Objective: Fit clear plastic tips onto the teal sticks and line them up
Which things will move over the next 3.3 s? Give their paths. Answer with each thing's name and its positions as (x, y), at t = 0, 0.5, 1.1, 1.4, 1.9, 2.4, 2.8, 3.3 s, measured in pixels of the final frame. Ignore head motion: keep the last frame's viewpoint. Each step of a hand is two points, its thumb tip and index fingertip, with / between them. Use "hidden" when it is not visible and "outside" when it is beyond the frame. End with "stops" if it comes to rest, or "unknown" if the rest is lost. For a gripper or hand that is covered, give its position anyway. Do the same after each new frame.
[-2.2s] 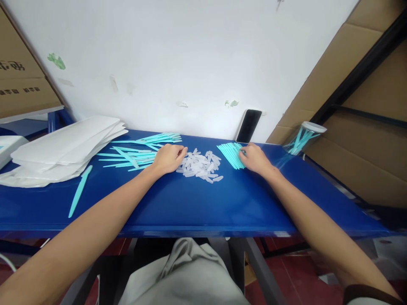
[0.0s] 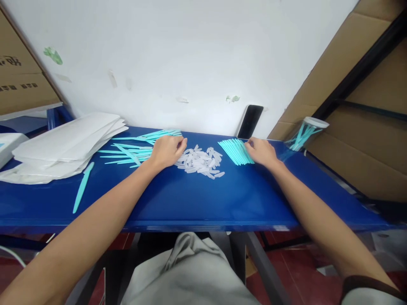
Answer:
teal plastic stick: (83, 187) (83, 187) (137, 210) (184, 206) (207, 147) (207, 143) (209, 154) (229, 147)
clear plastic tip: hidden hidden hidden hidden (201, 132) (188, 131) hidden hidden
left hand: (186, 139)/(180, 151) (66, 158)/(63, 170) (152, 191)/(143, 192) (197, 203)/(189, 203) (208, 139)/(207, 143) (204, 138)/(200, 143) (214, 157)/(210, 161) (193, 134)/(185, 149)
right hand: (247, 144)/(246, 147) (228, 153)/(232, 162) (210, 174)/(218, 181) (208, 175)/(215, 181) (211, 162)/(215, 159) (214, 154)/(213, 150) (214, 160)/(212, 161) (229, 148)/(230, 151)

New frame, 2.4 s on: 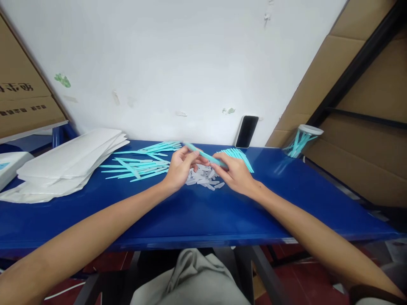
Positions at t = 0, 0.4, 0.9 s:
teal plastic stick: (206, 156) (208, 167) (228, 158)
left hand: (203, 150)/(199, 155) (214, 169)/(210, 172) (192, 147)/(185, 161)
right hand: (213, 165)/(212, 161) (214, 172)/(212, 172) (228, 158)/(230, 161)

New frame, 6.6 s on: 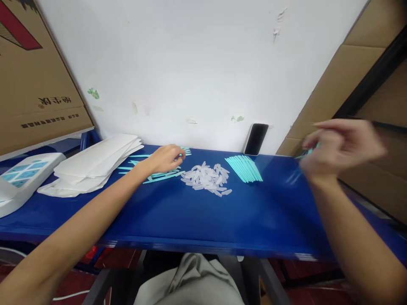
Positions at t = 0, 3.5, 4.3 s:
right hand: (304, 132)/(293, 128) (234, 162)/(227, 166) (239, 156)/(237, 158)

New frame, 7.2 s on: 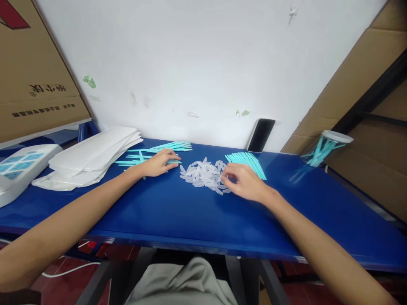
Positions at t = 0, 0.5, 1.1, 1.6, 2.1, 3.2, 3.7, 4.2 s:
bunch of teal sticks: hidden hidden hidden (188, 178) (192, 167) (200, 167) (196, 169) (195, 173)
left hand: (179, 165)/(181, 162) (181, 165)/(178, 166) (178, 148)/(176, 149) (183, 127)/(189, 139) (187, 146)/(192, 151) (194, 154)/(194, 164) (190, 150)/(185, 160) (196, 152)/(190, 155)

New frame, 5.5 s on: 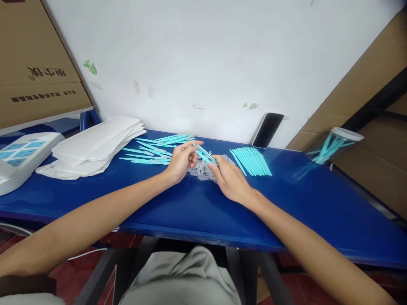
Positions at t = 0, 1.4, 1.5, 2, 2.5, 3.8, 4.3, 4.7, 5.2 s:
bunch of teal sticks: (207, 157) (209, 157) (209, 157) (209, 157) (207, 163) (206, 163) (209, 160) (257, 141) (249, 144)
left hand: (200, 147)/(203, 143) (208, 148)/(211, 153) (208, 148)/(210, 152) (207, 150)/(201, 160) (208, 156)/(191, 165) (208, 155)/(194, 167) (212, 155)/(196, 166) (180, 133)/(173, 149) (208, 166)/(197, 165)
right hand: (210, 164)/(209, 163) (213, 161)/(209, 168) (213, 160)/(207, 165) (213, 161)/(207, 163) (212, 165)/(208, 169) (211, 164)/(208, 169) (213, 161)/(213, 167) (257, 139)/(254, 145) (250, 147)/(245, 142)

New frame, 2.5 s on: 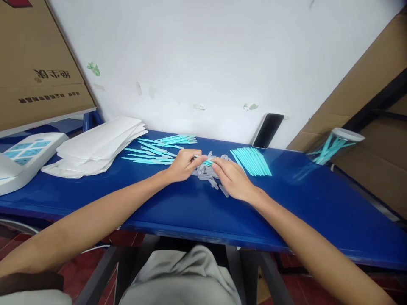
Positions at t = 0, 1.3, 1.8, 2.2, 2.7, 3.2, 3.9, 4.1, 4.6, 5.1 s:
bunch of teal sticks: (208, 163) (207, 162) (210, 160) (257, 141) (249, 144) (246, 150) (237, 154) stops
left hand: (208, 155)/(192, 164) (209, 154)/(194, 167) (213, 154)/(197, 166) (181, 133)/(175, 148) (209, 165)/(198, 165) (216, 186)/(220, 180) (211, 170)/(207, 178) (208, 167)/(202, 176) unknown
right hand: (212, 164)/(208, 169) (211, 164)/(208, 168) (214, 160)/(214, 167) (258, 139)/(254, 145) (251, 147)/(245, 142) (247, 152)/(242, 144) (243, 158)/(238, 155) (241, 157)/(238, 159) (243, 158)/(238, 156) (241, 158)/(240, 163)

